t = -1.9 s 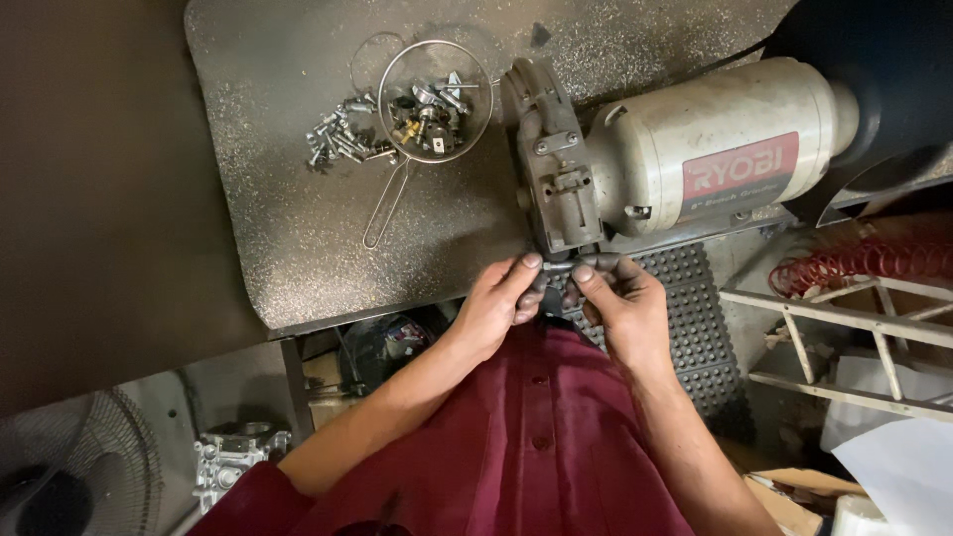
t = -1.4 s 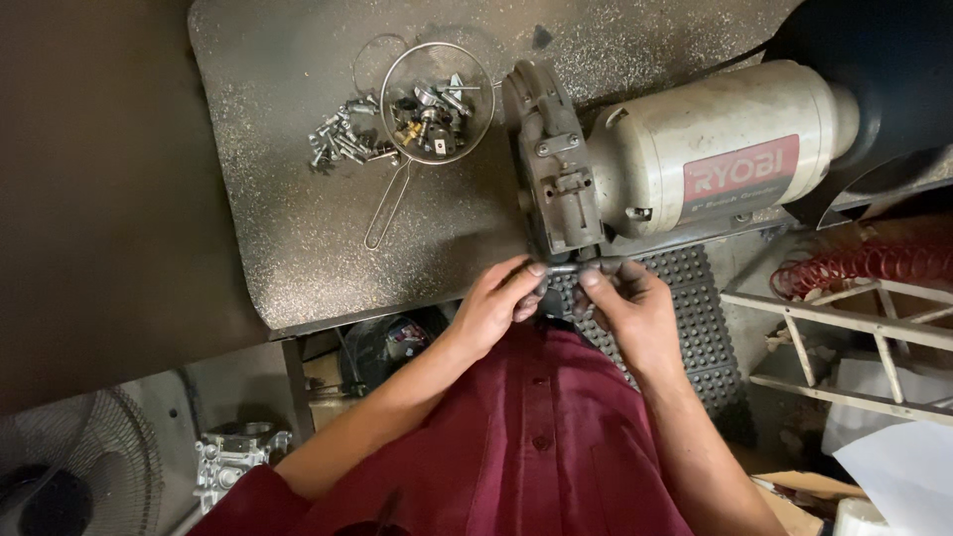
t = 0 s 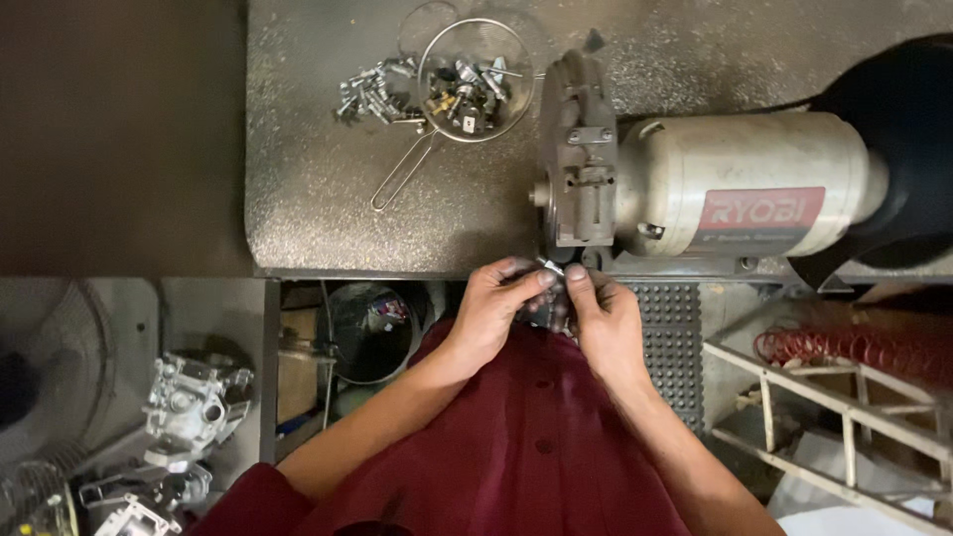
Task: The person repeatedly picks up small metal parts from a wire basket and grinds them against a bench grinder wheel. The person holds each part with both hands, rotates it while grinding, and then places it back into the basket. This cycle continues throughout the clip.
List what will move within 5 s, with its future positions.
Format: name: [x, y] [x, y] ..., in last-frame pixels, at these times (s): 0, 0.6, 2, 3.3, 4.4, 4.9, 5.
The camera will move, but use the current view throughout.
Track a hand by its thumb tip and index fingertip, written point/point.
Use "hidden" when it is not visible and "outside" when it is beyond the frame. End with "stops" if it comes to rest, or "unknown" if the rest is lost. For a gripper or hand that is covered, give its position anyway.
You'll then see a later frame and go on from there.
left hand: [553, 274]/[550, 272] [566, 279]/[558, 284] [560, 274]/[546, 287] [569, 272]/[556, 287] [569, 283]/[558, 299] stops
right hand: [570, 263]/[554, 302] [581, 275]/[579, 297] [576, 272]/[564, 311] [581, 272]/[576, 301] [573, 301]/[575, 309] [563, 301]/[560, 303] [558, 302]/[554, 304]

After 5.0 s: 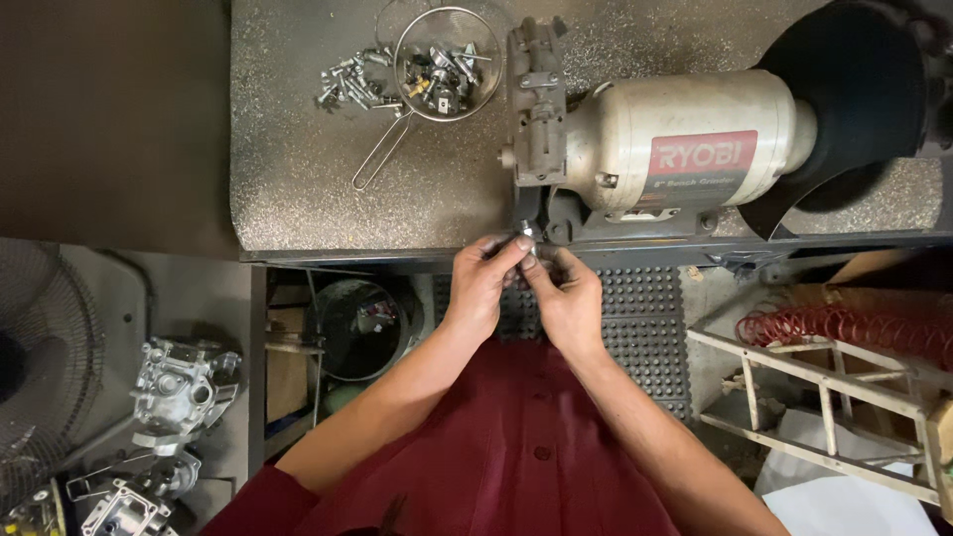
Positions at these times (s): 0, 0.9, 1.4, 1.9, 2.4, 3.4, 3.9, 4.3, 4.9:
small cylindrical metal fitting: [527, 232] [494, 272] [513, 235] [518, 230] [490, 238] [431, 133] [428, 132] hidden hidden
left hand: [533, 240]/[525, 247] [487, 284]/[484, 268] [504, 269]/[502, 263] [511, 259]/[511, 257] [486, 266]/[483, 267] [432, 155]/[426, 169] [423, 143]/[417, 153] [381, 77]/[384, 77] [379, 69]/[370, 52]
right hand: [526, 254]/[523, 257] [493, 279]/[501, 265] [511, 243]/[510, 255] [512, 230]/[513, 247] [480, 243]/[486, 255] [461, 263]/[466, 270] [428, 186]/[440, 192] [393, 149]/[405, 163] [384, 150]/[395, 169]

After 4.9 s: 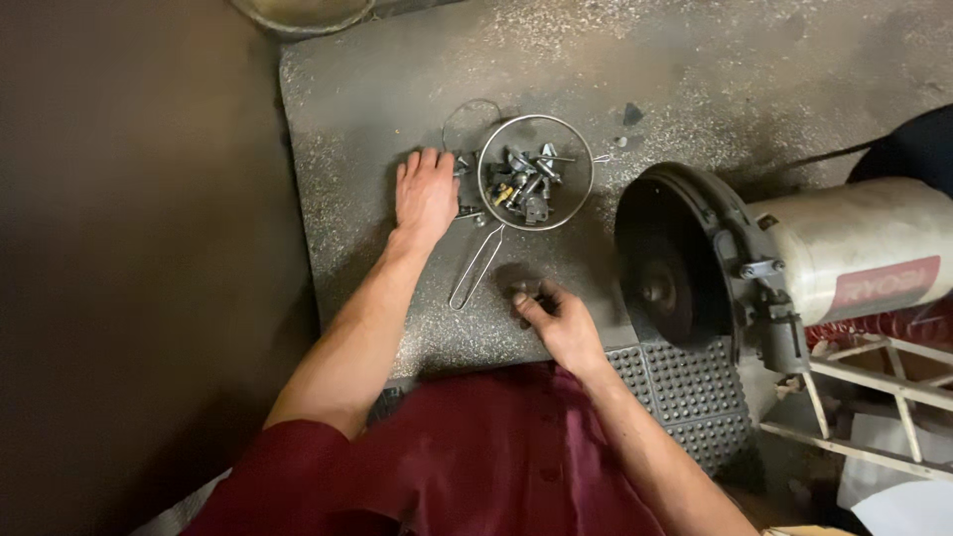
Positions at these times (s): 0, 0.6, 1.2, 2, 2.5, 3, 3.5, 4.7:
small steel bolt-like part: hidden [525, 294] [661, 370] [680, 358] [681, 360] [684, 359] [681, 362] [689, 364]
left hand: [458, 183]/[448, 169] [520, 306]/[519, 286] [659, 376]/[650, 358] [674, 361]/[669, 361] [684, 365]/[673, 369] [690, 361]/[675, 371] [687, 367]/[676, 369] [708, 369]/[695, 371]
right hand: [512, 294]/[519, 306] [523, 311]/[528, 307] [663, 391]/[678, 376] [694, 377]/[697, 376] [702, 373]/[697, 382] [711, 366]/[701, 387] [697, 382]/[693, 388] [712, 360]/[701, 391]

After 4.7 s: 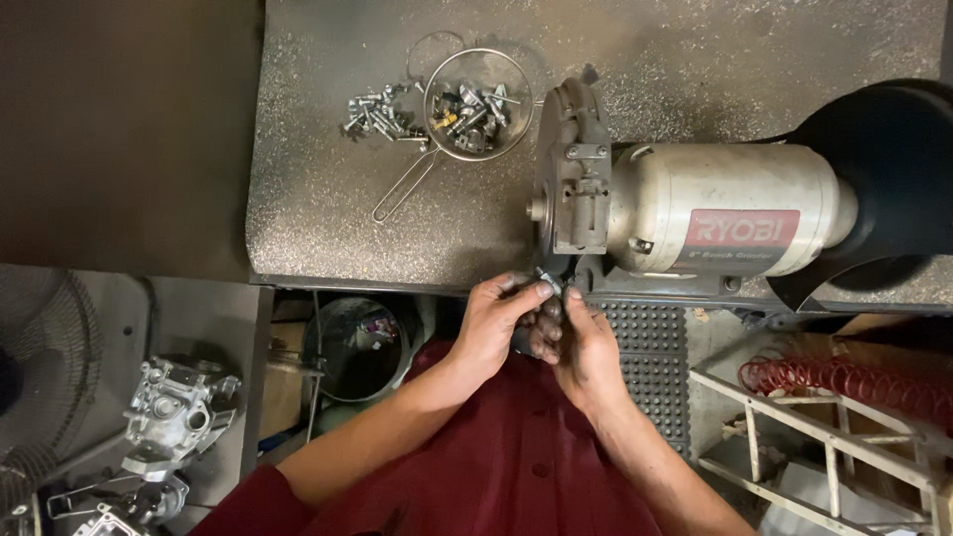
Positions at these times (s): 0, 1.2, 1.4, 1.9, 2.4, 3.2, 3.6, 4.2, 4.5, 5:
small steel bolt-like part: [548, 281] [396, 161] [381, 150] [370, 151] [364, 148] [396, 178] [438, 219] [537, 285] [553, 287] [545, 281]
left hand: [561, 286]/[553, 291] [360, 171]/[356, 167] [361, 147]/[356, 122] [387, 123]/[390, 102] [382, 127]/[381, 116] [379, 135]/[377, 126] [420, 205]/[431, 195] [526, 286]/[525, 278] [549, 293]/[547, 287] [546, 280]/[539, 285]
right hand: [570, 282]/[554, 311] [398, 172]/[400, 198] [377, 156]/[380, 184] [366, 161]/[371, 189] [363, 162]/[368, 190] [397, 193]/[400, 228] [439, 235]/[443, 262] [540, 304]/[539, 317] [561, 306]/[552, 329] [558, 288]/[546, 317]

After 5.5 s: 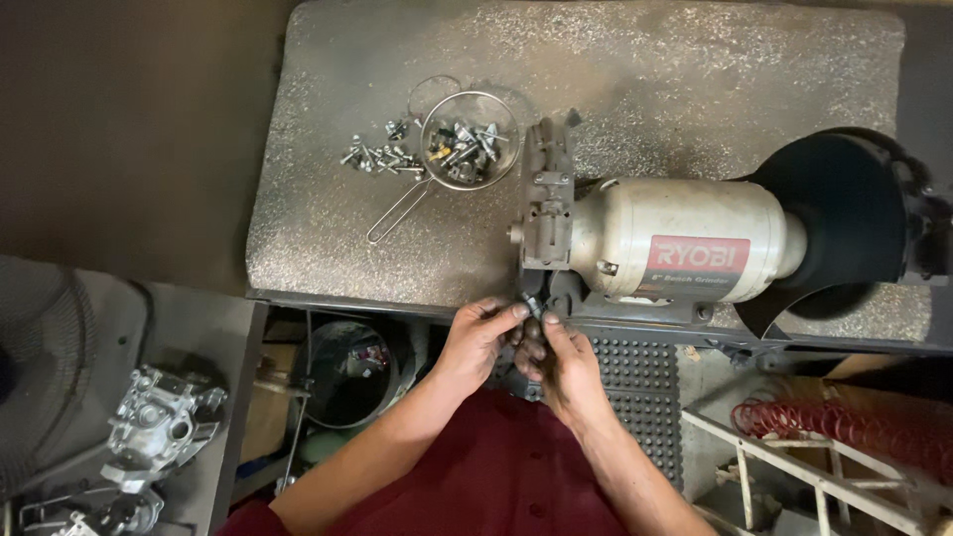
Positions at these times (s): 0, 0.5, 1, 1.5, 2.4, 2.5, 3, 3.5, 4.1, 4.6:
small steel bolt-like part: [532, 305] [550, 301] [531, 345] [524, 300] stops
left hand: [530, 308]/[523, 312] [545, 303]/[535, 318] [504, 374]/[512, 365] [529, 306]/[528, 310] [536, 295]/[525, 318] [536, 300]/[523, 317] [527, 305]/[523, 313] stops
right hand: [545, 313]/[534, 339] [566, 307]/[553, 335] [534, 360]/[528, 364] [531, 315]/[522, 333] [544, 308]/[528, 338] [542, 309]/[525, 340] [535, 316]/[530, 335] [544, 313]/[532, 342] [544, 310]/[531, 339] [533, 318]/[534, 337]

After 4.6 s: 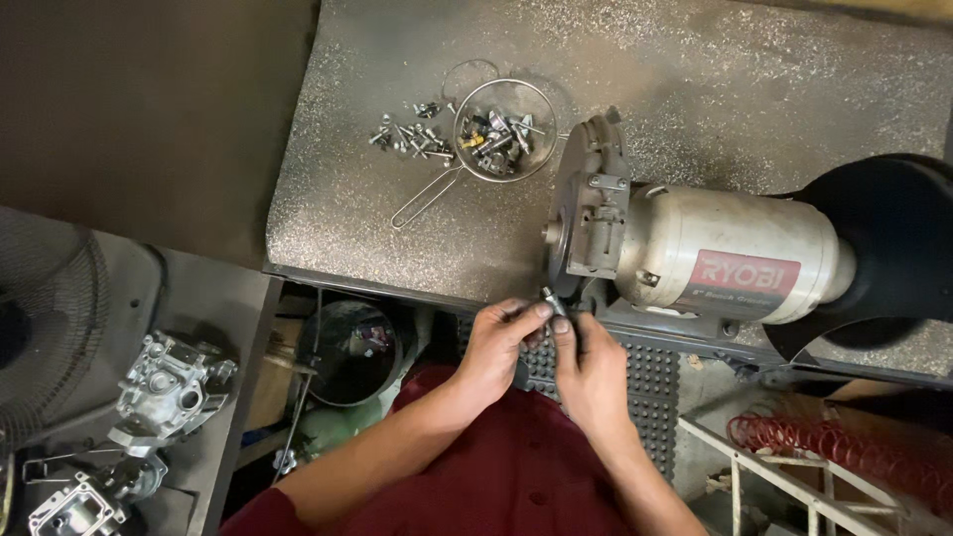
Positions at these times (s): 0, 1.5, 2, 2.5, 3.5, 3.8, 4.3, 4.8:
left hand: [555, 308]/[547, 315] [556, 304]/[544, 323] [554, 308]/[552, 317] [563, 311]/[559, 315] [539, 281]/[535, 288] [543, 288]/[540, 286] [541, 291]/[538, 296] [547, 297]/[544, 299]
right hand: [563, 321]/[560, 339] [568, 319]/[558, 345] [562, 325]/[564, 331] [560, 326]/[554, 331] [560, 309]/[549, 321] [575, 303]/[555, 324] [568, 308]/[550, 327] [568, 312]/[553, 325]

